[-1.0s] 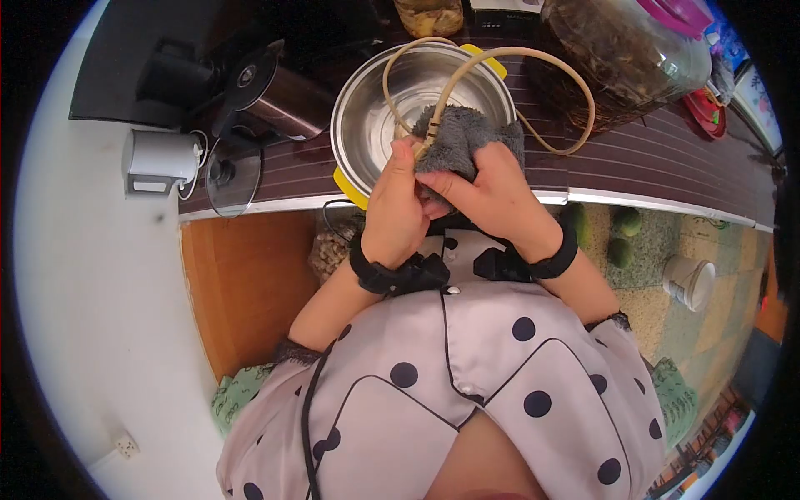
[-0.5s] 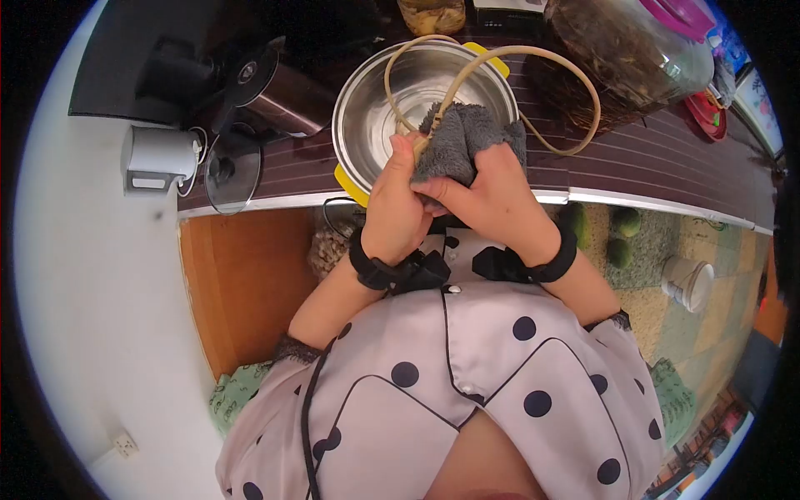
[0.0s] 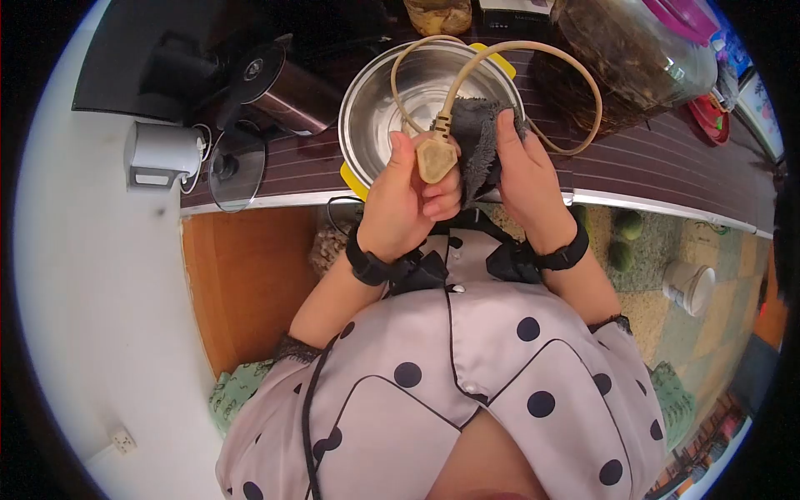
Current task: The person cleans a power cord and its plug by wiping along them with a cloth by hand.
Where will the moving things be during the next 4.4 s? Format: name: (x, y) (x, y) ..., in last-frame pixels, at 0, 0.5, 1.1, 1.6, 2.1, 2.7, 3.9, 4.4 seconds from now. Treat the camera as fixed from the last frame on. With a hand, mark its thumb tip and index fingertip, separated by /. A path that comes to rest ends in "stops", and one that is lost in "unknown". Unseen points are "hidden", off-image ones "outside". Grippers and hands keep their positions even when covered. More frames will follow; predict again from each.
gray cleaning cloth: (478, 140) (476, 136) (424, 163) (418, 149) (386, 147) (395, 141) (403, 135) (392, 136)
beige power cord with plug: (444, 117) (451, 136) (410, 144) (392, 117) (366, 122) (363, 128) stops
left hand: (391, 130)/(452, 152) (380, 161)/(360, 97) (219, 164)/(218, 140) (363, 182)/(359, 143) (360, 177)/(362, 147) (360, 169)/(358, 139) stops
right hand: (495, 111)/(465, 125) (469, 112)/(465, 105) (436, 129)/(439, 123) (380, 136)/(396, 148) (370, 168)/(361, 142) (375, 153)/(373, 129) (381, 158)/(372, 135) (371, 159)/(362, 136)

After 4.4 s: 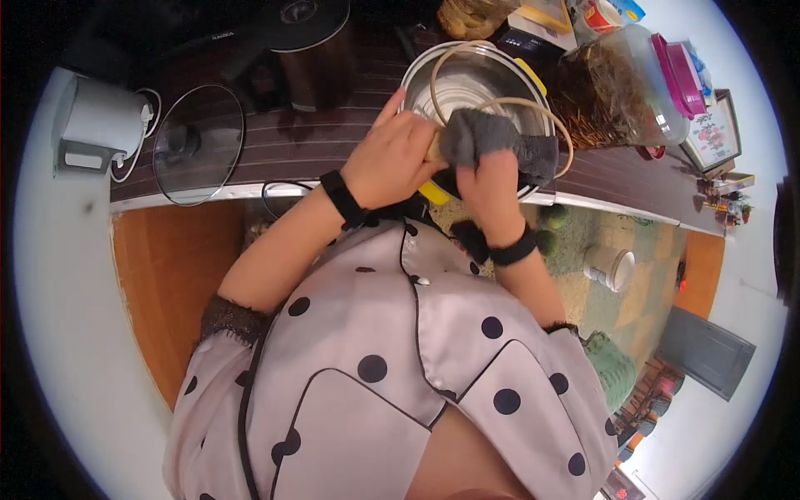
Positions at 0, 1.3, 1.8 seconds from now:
gray cleaning cloth: (491, 137) (501, 147) (510, 145)
beige power cord with plug: (446, 121) (460, 114) (464, 112)
left hand: (429, 157)/(436, 127) (437, 152)/(442, 124) (444, 149)/(447, 119)
right hand: (457, 155)/(453, 129) (470, 159)/(465, 137) (487, 151)/(490, 121)

